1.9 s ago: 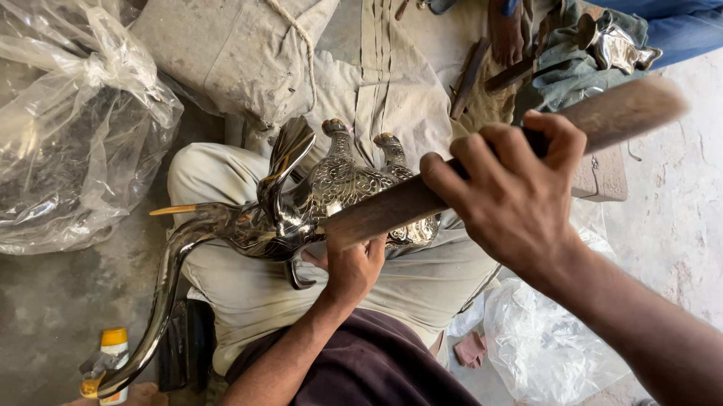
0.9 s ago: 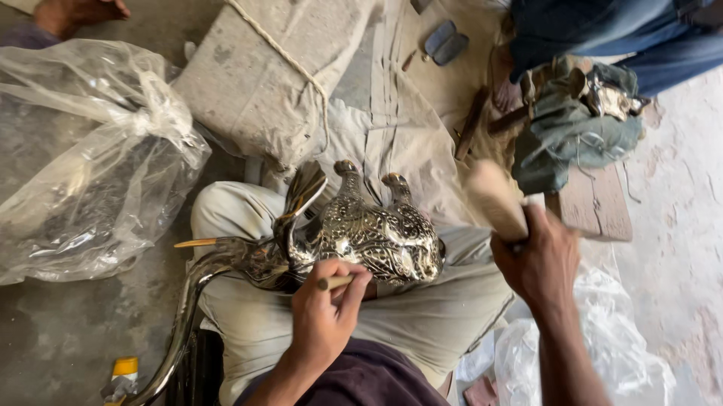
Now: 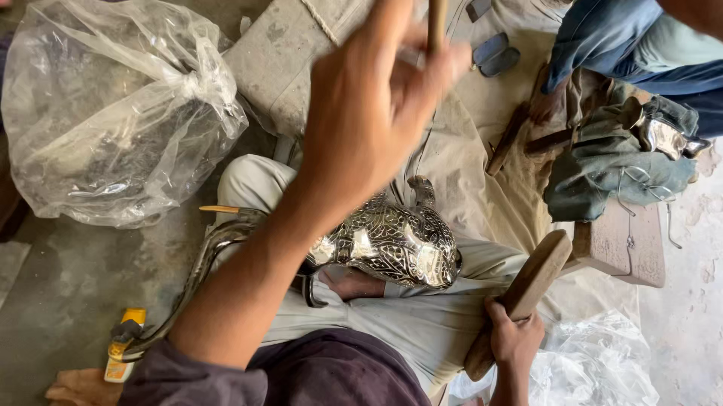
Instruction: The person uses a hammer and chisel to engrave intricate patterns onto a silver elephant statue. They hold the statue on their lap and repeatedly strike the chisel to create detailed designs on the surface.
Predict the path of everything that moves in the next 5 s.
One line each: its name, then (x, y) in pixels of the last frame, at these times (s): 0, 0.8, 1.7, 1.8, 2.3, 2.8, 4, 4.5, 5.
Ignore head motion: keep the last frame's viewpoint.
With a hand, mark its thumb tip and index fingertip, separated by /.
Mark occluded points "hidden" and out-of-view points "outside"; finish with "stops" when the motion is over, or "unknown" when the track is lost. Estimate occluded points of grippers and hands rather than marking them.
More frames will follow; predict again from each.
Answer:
flat wooden mallet stick: (517, 302) (522, 309) (555, 226) (521, 229) (437, 202) (457, 199) (492, 198) (482, 199) (466, 193)
small engraving chisel: (437, 25) (358, 231) (364, 242) (360, 238) (356, 237) (356, 248) (379, 232) stops
left hand: (447, 65)/outside (369, 248)/(366, 232) (378, 246)/(373, 240) (377, 248)/(372, 242) (372, 241)/(366, 244) (373, 243)/(369, 239) (389, 244)/(381, 228) stops
right hand: (495, 301)/(502, 303) (496, 309)/(505, 314) (549, 265)/(573, 220) (535, 241)/(534, 192) (462, 213)/(434, 163) (448, 193)/(423, 171) (506, 219)/(497, 171) (495, 212)/(481, 175) (482, 207)/(475, 177)

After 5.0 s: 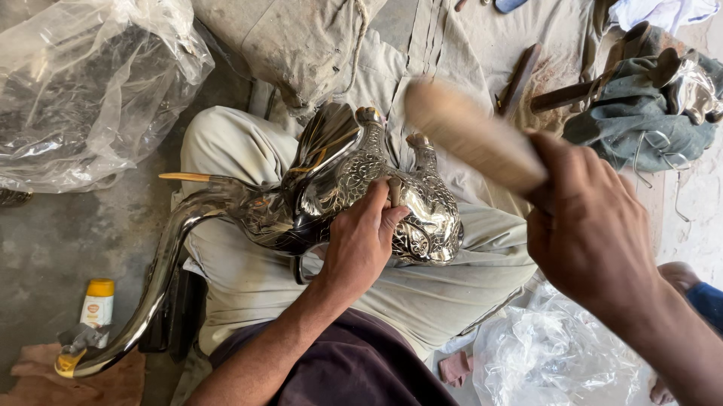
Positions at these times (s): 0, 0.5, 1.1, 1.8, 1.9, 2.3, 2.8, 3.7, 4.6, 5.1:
flat wooden mallet stick: (520, 167) (519, 158) (514, 161) (507, 164) (533, 180) (497, 153) (506, 159) (471, 164) (462, 179) (465, 186)
small engraving chisel: (394, 194) (390, 196) (387, 194) (388, 196) (390, 204) (383, 198) (378, 200) (378, 204) hidden hidden
left hand: (404, 208)/(395, 190) (402, 209)/(394, 198) (401, 209)/(390, 199) (401, 208)/(390, 200) (403, 209)/(390, 202) (400, 211)/(389, 200) (397, 210)/(386, 207) (399, 213)/(386, 210) (394, 213)/(383, 214) (391, 213)/(380, 213)
right hand: (536, 188)/(536, 149) (542, 186)/(536, 149) (531, 184)/(528, 138) (535, 180)/(522, 141) (539, 172)/(516, 142) (521, 171)/(514, 136) (525, 193)/(532, 125) (515, 176)/(490, 140) (496, 169)/(480, 127) (484, 173)/(466, 131)

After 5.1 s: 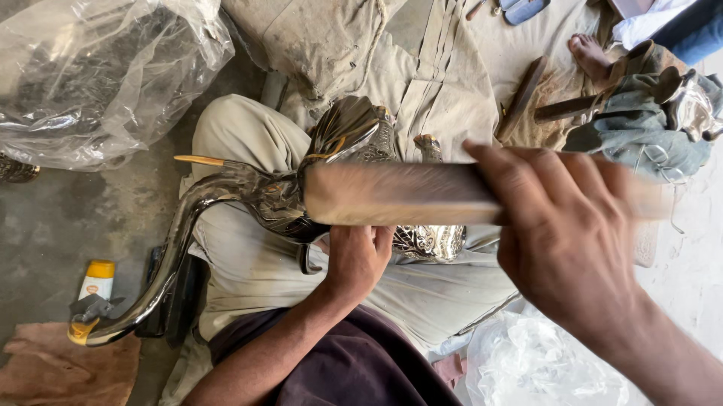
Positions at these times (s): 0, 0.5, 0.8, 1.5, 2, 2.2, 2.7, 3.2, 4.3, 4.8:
flat wooden mallet stick: (480, 194) (483, 189) (503, 202) (491, 201) (550, 210) (474, 207) (486, 216) (584, 261) (548, 300) (512, 294)
left hand: (396, 213)/(385, 211) (393, 211)/(383, 206) (391, 218)/(382, 215) (394, 223)/(385, 219) (387, 224)/(378, 221) (384, 225)/(376, 231) (388, 225)/(380, 222) (395, 225)/(391, 215) (492, 265)/(513, 247) (482, 250)/(510, 251)
right hand: (500, 182)/(487, 140) (510, 182)/(489, 132) (498, 183)/(483, 149) (510, 187)/(494, 156) (501, 190)/(510, 162) (513, 199)/(518, 157) (502, 200)/(507, 159) (549, 239)/(565, 209) (515, 317)/(536, 308) (508, 324)/(530, 306)

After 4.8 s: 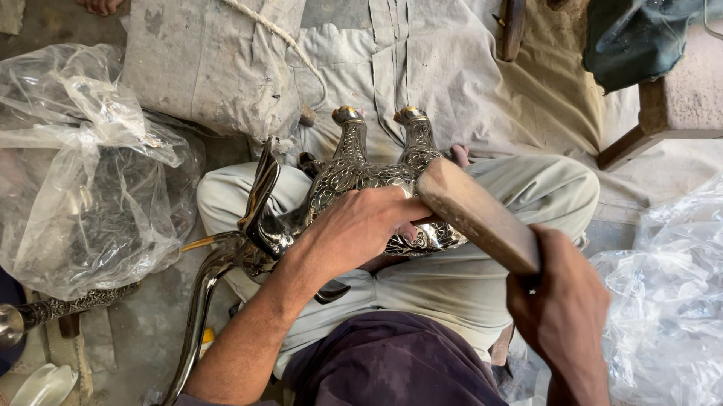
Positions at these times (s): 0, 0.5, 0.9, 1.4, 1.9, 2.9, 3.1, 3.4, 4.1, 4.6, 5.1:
flat wooden mallet stick: (503, 233) (495, 232) (599, 214) (536, 212) (614, 194) (581, 167) (557, 177) (563, 174) (585, 165) (505, 176) (504, 189)
small engraving chisel: (427, 214) (428, 213) (430, 210) (430, 207) (424, 205) (417, 198) (417, 194) (414, 202) (405, 195) (401, 193) (400, 190)
left hand: (408, 217)/(440, 201) (399, 210)/(436, 202) (416, 222)/(434, 198) (403, 211)/(438, 197) (409, 220)/(424, 198) (392, 211)/(416, 194) (397, 213)/(414, 191) (391, 219)/(406, 202) (384, 213)/(402, 189) (390, 210)/(398, 191) (388, 211)/(396, 186)
right hand: (514, 270)/(530, 238) (502, 264)/(521, 235) (519, 252)/(554, 233) (508, 256)/(525, 225) (521, 233)/(547, 208) (507, 224)/(527, 206) (522, 217)/(547, 191) (501, 227)/(517, 206) (515, 228)/(551, 184) (504, 208)/(515, 160) (532, 203)/(521, 167)

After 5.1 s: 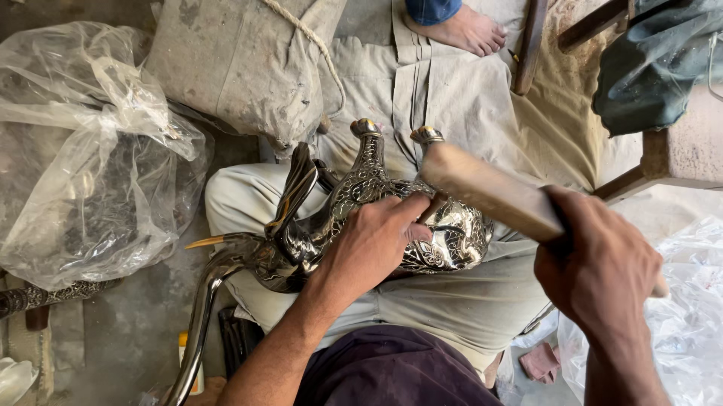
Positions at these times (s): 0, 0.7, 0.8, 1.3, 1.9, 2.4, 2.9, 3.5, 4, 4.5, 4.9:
flat wooden mallet stick: (533, 217) (531, 213) (579, 179) (528, 204) (572, 157) (539, 211) (576, 235) (574, 242) (576, 247) (572, 251) (580, 249)
small engraving chisel: (433, 208) (429, 204) (433, 208) (423, 206) (422, 202) (396, 226) (341, 286) (362, 278) (370, 259) (362, 234) (357, 235)
left hand: (419, 226)/(429, 203) (423, 224)/(425, 201) (424, 229)/(428, 202) (421, 224)/(423, 198) (426, 227)/(419, 204) (409, 238)/(399, 222) (363, 297)/(347, 285) (381, 294)/(363, 284) (386, 277)/(370, 267) (383, 254)/(369, 239) (377, 254)/(367, 242)
right hand: (559, 232)/(552, 197) (542, 237)/(548, 186) (544, 224)/(575, 187) (545, 214)/(543, 185) (545, 200)/(574, 161) (564, 226)/(564, 186) (536, 255)/(555, 246) (536, 254)/(549, 247) (537, 263)/(548, 254) (531, 264)/(545, 254) (537, 263)/(555, 254)

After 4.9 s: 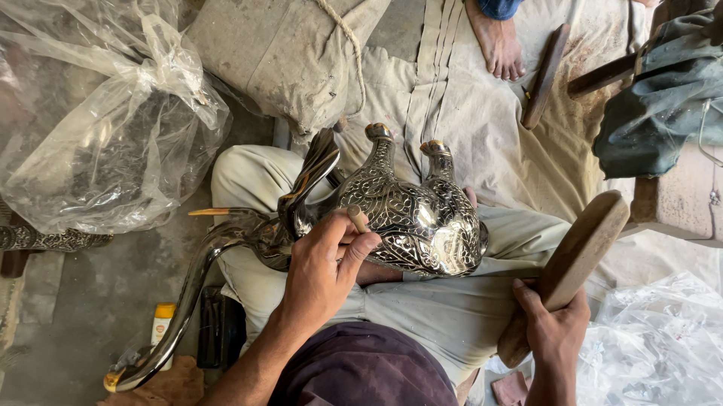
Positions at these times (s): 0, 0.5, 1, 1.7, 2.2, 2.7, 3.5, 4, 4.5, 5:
flat wooden mallet stick: (564, 275) (507, 256) (499, 290) (517, 301) (555, 300) (577, 298) (600, 287) (639, 288) (543, 327) (486, 313)
small engraving chisel: (359, 220) (354, 214) (357, 219) (371, 214) (443, 198) (523, 197) (523, 213) (518, 219) (487, 167) (253, 292)
silver elephant statue: (367, 201) (382, 198) (447, 159) stops
left hand: (375, 238)/(367, 230) (374, 230)/(367, 218) (378, 236)/(370, 223) (389, 228)/(381, 216) (442, 244)/(427, 213) (509, 219)/(530, 186) (501, 224)/(530, 207) (493, 227)/(522, 210) (475, 206)/(478, 171) (287, 306)/(264, 271)
right hand: (523, 284)/(540, 279) (465, 272)/(483, 251) (515, 301)/(515, 267) (533, 305)/(518, 273) (541, 312)/(573, 292) (546, 318)/(582, 301) (561, 296)/(606, 278) (578, 298)/(624, 286) (506, 334)/(533, 331) (376, 317)/(382, 293)

